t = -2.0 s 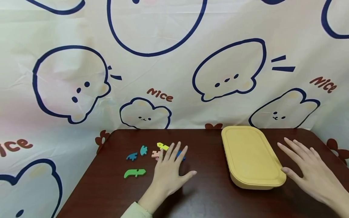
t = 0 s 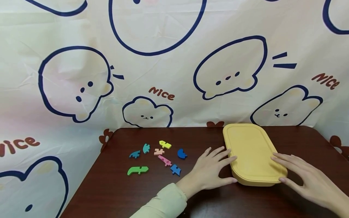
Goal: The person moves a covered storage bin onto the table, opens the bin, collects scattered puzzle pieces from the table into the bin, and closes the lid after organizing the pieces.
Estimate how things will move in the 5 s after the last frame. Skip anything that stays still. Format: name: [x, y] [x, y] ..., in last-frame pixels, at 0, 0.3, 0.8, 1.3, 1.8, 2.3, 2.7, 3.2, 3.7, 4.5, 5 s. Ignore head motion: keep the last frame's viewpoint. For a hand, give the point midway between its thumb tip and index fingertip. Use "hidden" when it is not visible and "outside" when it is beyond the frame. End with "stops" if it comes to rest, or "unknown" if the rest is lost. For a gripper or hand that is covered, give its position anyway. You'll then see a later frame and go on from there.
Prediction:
left hand: [234, 168] [239, 170] [243, 172] [244, 173] [244, 173] [244, 172] [244, 171] [242, 170] [238, 162] [230, 151] unknown
right hand: [271, 170] [270, 172] [269, 175] [267, 177] [268, 178] [269, 177] [270, 176] [271, 176] [272, 168] [273, 153] [272, 148]

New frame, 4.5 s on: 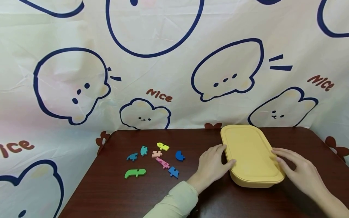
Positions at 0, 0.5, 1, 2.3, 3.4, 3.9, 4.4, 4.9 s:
yellow plastic bin lid: [251, 153] [251, 153] [251, 153] [251, 153] [252, 149] [254, 146] [259, 148] [268, 151]
right hand: [270, 154] [270, 149] [268, 149] [267, 151] [270, 147] [274, 145] [278, 145] [289, 148]

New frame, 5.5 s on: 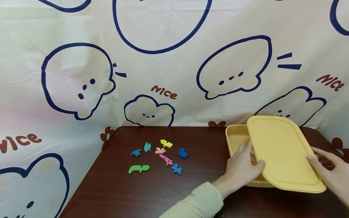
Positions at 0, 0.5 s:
yellow plastic bin lid: [284, 153] [293, 154]
left hand: [255, 150] [266, 154]
right hand: [309, 151] [318, 152]

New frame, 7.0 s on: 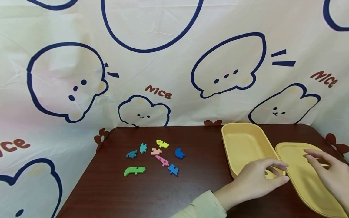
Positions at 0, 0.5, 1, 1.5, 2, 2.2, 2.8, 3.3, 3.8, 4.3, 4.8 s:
left hand: [286, 173] [269, 168] [252, 168] [238, 177] [225, 185] [219, 189] [199, 195] [177, 187] [154, 175] [145, 170] [138, 169]
right hand: [301, 152] [288, 150] [279, 154] [274, 154] stops

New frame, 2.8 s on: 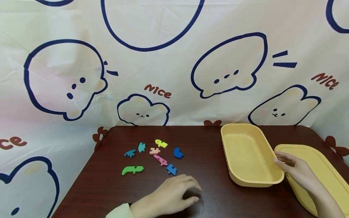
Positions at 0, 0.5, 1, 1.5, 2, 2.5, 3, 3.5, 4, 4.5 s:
long green puzzle piece: [133, 170] [133, 170] [133, 170] [133, 170] [133, 169] [133, 170] [134, 170] [134, 170] [139, 170] [147, 172]
left hand: [197, 196] [175, 187] [152, 175] [143, 169] [137, 169] [133, 171] [134, 171] [134, 171] [140, 171] [147, 174]

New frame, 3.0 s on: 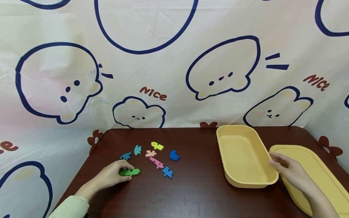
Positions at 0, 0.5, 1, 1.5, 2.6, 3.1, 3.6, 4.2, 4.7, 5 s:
long green puzzle piece: [129, 173] [129, 173] [134, 172] [143, 175] [155, 172] [164, 170] [170, 169] [178, 166] [188, 164] [194, 163]
left hand: [130, 174] [130, 174] [135, 173] [143, 177] [156, 173] [164, 172] [170, 172] [178, 169] [189, 167] [195, 166]

